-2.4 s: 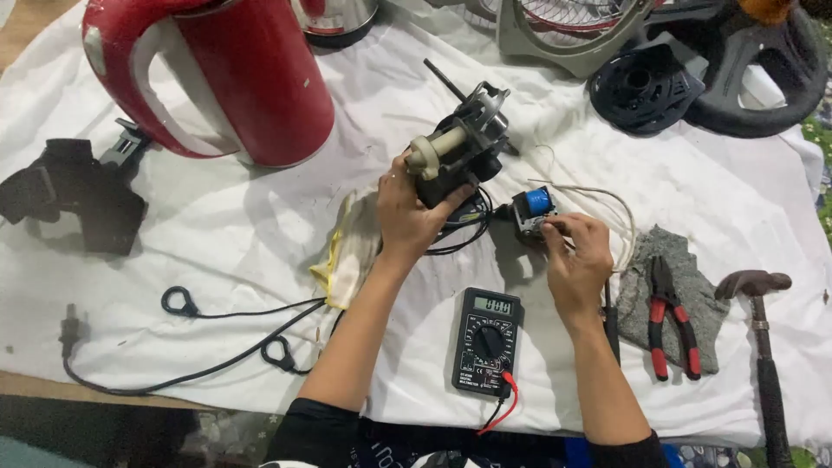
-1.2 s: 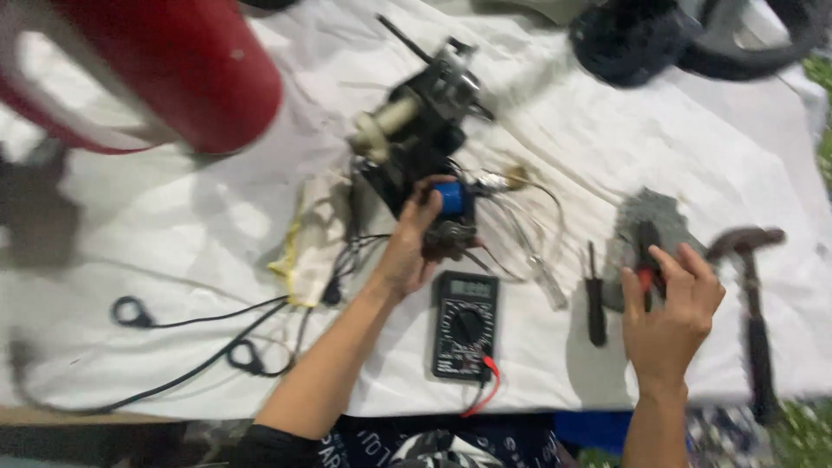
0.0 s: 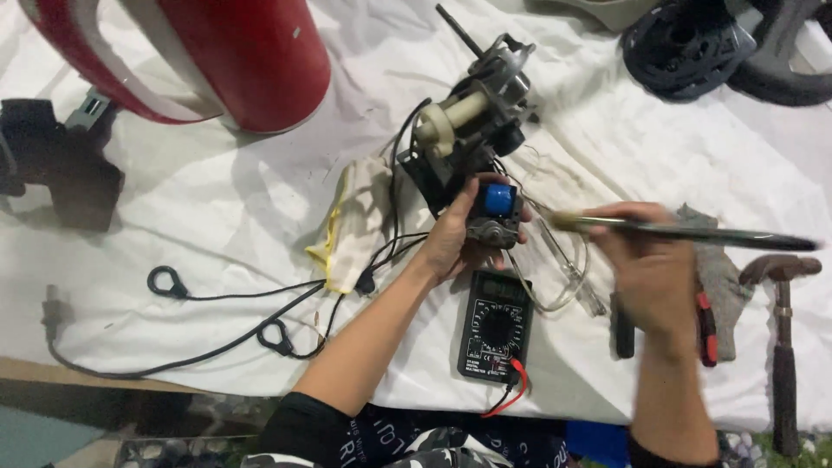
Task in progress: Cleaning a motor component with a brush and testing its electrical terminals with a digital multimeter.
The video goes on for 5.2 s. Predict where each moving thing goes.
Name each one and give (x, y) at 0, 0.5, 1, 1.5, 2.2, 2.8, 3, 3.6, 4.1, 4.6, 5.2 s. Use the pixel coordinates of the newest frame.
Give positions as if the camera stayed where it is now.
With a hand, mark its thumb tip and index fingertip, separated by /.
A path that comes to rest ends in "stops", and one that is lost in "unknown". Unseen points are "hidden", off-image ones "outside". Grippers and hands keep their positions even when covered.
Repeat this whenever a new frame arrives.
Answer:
small motor with blue coil: (495, 214) (496, 212) (503, 208) (502, 211) (504, 199) (506, 198) (499, 197) (491, 197) (496, 196) (488, 195) (478, 184)
black winding stand with cream spool: (455, 146) (455, 146) (455, 146) (455, 146) (455, 146) (455, 146) (455, 146) (436, 120) (382, 58) (380, 70) (380, 70)
black-handled paintbrush: (676, 233) (576, 224) (572, 229) (584, 234) (629, 195) (647, 181) (632, 171) (614, 163) (614, 163) (606, 184) (552, 206)
left hand: (474, 174)/(508, 179) (480, 174)/(512, 181) (475, 179)/(512, 178) (470, 171)/(519, 177) (494, 165)/(523, 168) (502, 155)/(531, 142) (484, 156)/(511, 136) (482, 156)/(513, 166) (490, 158)/(524, 160) (478, 152)/(522, 162) (461, 147)/(502, 153)
right hand: (585, 226)/(600, 215) (525, 226)/(531, 214) (507, 210)/(517, 219) (516, 222)/(534, 235) (561, 197)/(567, 212) (594, 175)/(601, 194) (585, 185)/(612, 190) (416, 108)/(444, 29) (380, 76)/outside (608, 198)/(598, 171) (570, 207)/(545, 206)

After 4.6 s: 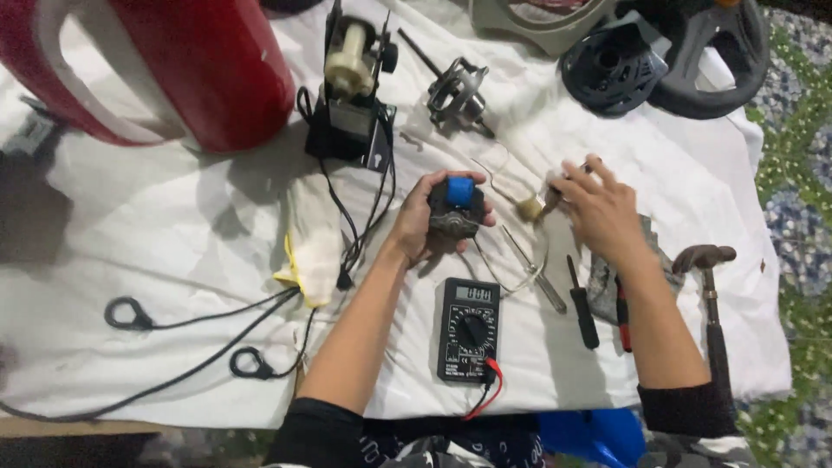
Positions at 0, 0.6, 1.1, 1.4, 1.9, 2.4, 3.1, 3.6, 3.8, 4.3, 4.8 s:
small motor with blue coil: (456, 207) (446, 197) (447, 198) (442, 192) (444, 191) (445, 193) (451, 202) (466, 201) (462, 204) (443, 199) (436, 196)
black-handled paintbrush: (559, 192) (517, 214) (512, 243) (495, 251) (522, 238) (512, 246) (514, 221) (529, 226) (573, 217) (555, 204) (549, 199)
left hand: (445, 168)/(486, 175) (428, 163)/(467, 168) (433, 162)/(461, 169) (412, 157)/(463, 180) (425, 166)/(456, 173) (413, 162)/(454, 164) (400, 176)/(456, 171) (429, 188)/(468, 177) (432, 190)/(467, 176) (431, 173)/(444, 173) (439, 161)/(449, 161)
right hand: (561, 205)/(551, 181) (533, 214)/(510, 215) (519, 265)/(516, 226) (523, 263)/(486, 242) (531, 262)/(525, 229) (537, 257)/(555, 239) (555, 227)/(560, 215) (561, 244)/(563, 228) (627, 231)/(631, 221) (602, 210)/(601, 203) (616, 209)/(604, 198)

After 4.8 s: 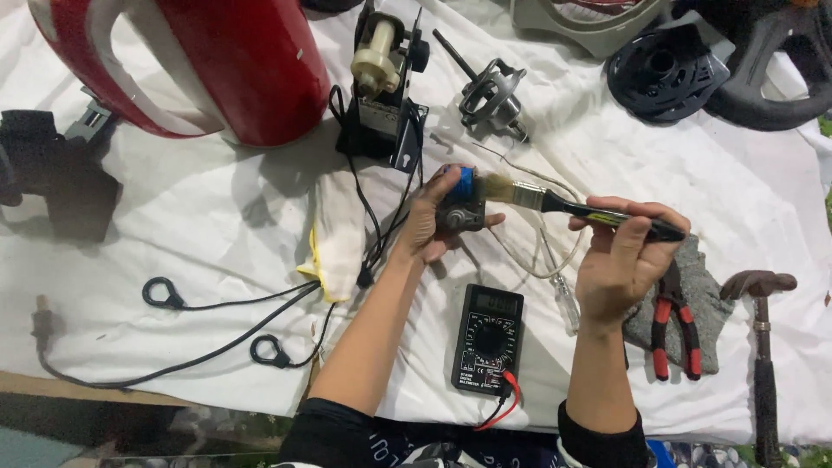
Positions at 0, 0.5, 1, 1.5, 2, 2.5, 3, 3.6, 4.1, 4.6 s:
small motor with blue coil: (460, 199) (456, 197) (446, 202) (439, 198) (437, 198) (439, 193) (451, 186) (457, 178) (450, 178) (455, 189)
black-handled paintbrush: (578, 209) (582, 212) (562, 212) (553, 222) (559, 207) (545, 223) (541, 244) (557, 230) (518, 246) (540, 233)
left hand: (466, 163)/(477, 163) (446, 156)/(476, 164) (440, 159)/(473, 171) (429, 158)/(450, 176) (427, 155)/(453, 180) (418, 148)/(441, 170) (426, 149)/(453, 153) (430, 156)/(443, 153) (420, 156)/(437, 151) (428, 154)/(449, 150)
right hand: (653, 224)/(641, 212) (655, 224)/(646, 212) (620, 224)/(613, 219) (609, 225)/(605, 222) (611, 227)/(613, 222) (597, 219)/(596, 216) (572, 239)/(577, 238) (583, 234)/(595, 240) (522, 262)/(542, 267) (574, 230)/(579, 238)

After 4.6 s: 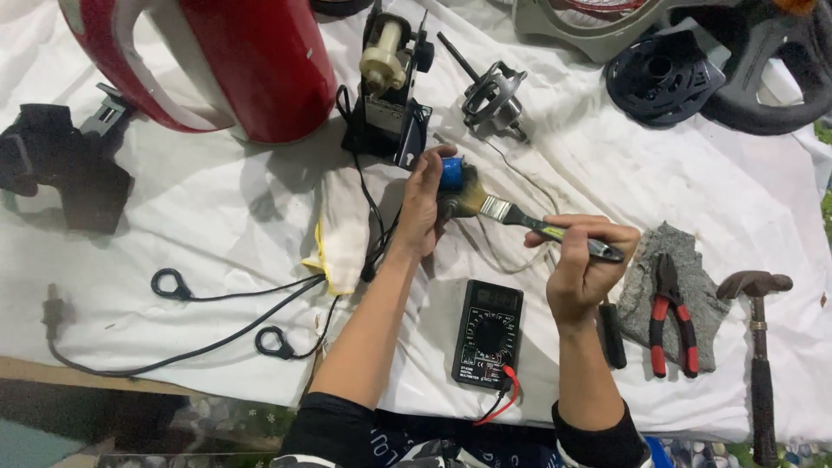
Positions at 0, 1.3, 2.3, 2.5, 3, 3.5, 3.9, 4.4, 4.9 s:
small motor with blue coil: (455, 186) (453, 201) (461, 202) (461, 202) (457, 196) (454, 194) (444, 192) (436, 206) (441, 208)
black-handled paintbrush: (537, 226) (540, 230) (535, 255) (524, 257) (556, 223) (520, 236) (573, 209) (541, 219) (552, 218)
left hand: (429, 152)/(450, 149) (410, 170)/(461, 174) (435, 200)/(473, 178) (424, 184)/(469, 178) (474, 178)/(454, 176) (468, 161)/(451, 167) (427, 149)/(451, 163) (432, 154)/(455, 171) (443, 168)/(458, 177)
right hand: (570, 223)/(575, 231) (585, 245)/(600, 236) (547, 289)/(572, 282) (535, 286)/(559, 279) (609, 228)/(608, 226) (545, 233)/(550, 237) (631, 237)/(634, 226) (607, 229)/(602, 224) (610, 248)/(613, 238)

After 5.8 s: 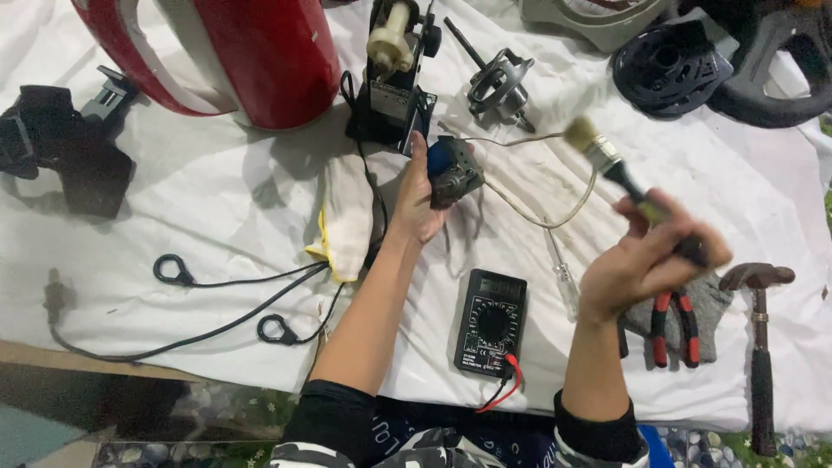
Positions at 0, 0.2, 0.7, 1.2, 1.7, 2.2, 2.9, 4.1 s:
black-handled paintbrush: (633, 190) (620, 189) (588, 203) stops
clear-handled screwdriver: (562, 270) (562, 270) (562, 270) (625, 326) (514, 250) (513, 247) (507, 244) (502, 220)
left hand: (413, 125)/(462, 140) (434, 127)/(465, 142) (425, 138)/(446, 142) (418, 141)/(458, 159) (439, 148)/(442, 158) (452, 156)/(444, 165) (467, 162)/(449, 162) (457, 154)/(456, 152)
right hand: (690, 229)/(693, 223) (669, 186)/(687, 192) (559, 282)/(597, 255) (611, 313)/(631, 302) (517, 251)/(523, 243) (539, 246)/(515, 267) (513, 252)/(524, 248) (528, 230)/(524, 218)

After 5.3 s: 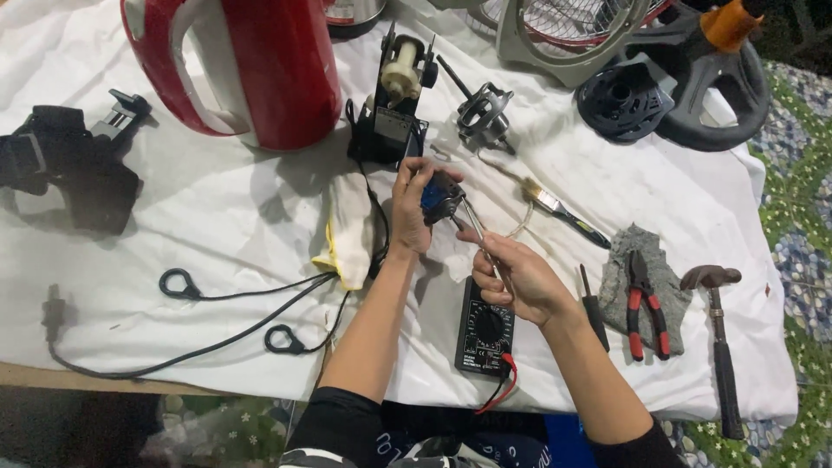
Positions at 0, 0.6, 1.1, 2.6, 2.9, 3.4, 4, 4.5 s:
small motor with blue coil: (441, 198) (442, 199) (454, 206) (444, 206) (445, 209) (451, 211) (445, 210) (441, 209)
left hand: (430, 163)/(431, 170) (438, 165)/(450, 170) (452, 173)/(465, 181) (446, 171)/(461, 182) (446, 179)/(462, 183) (455, 184)/(470, 189) (444, 181)/(463, 186) (437, 178)/(459, 181)
right hand: (485, 239)/(459, 230) (490, 233)/(478, 241) (505, 240)/(504, 240) (503, 246)/(474, 244) (497, 252)/(472, 256) (498, 260)/(483, 268) (501, 268)/(480, 258) (506, 266)/(486, 253)

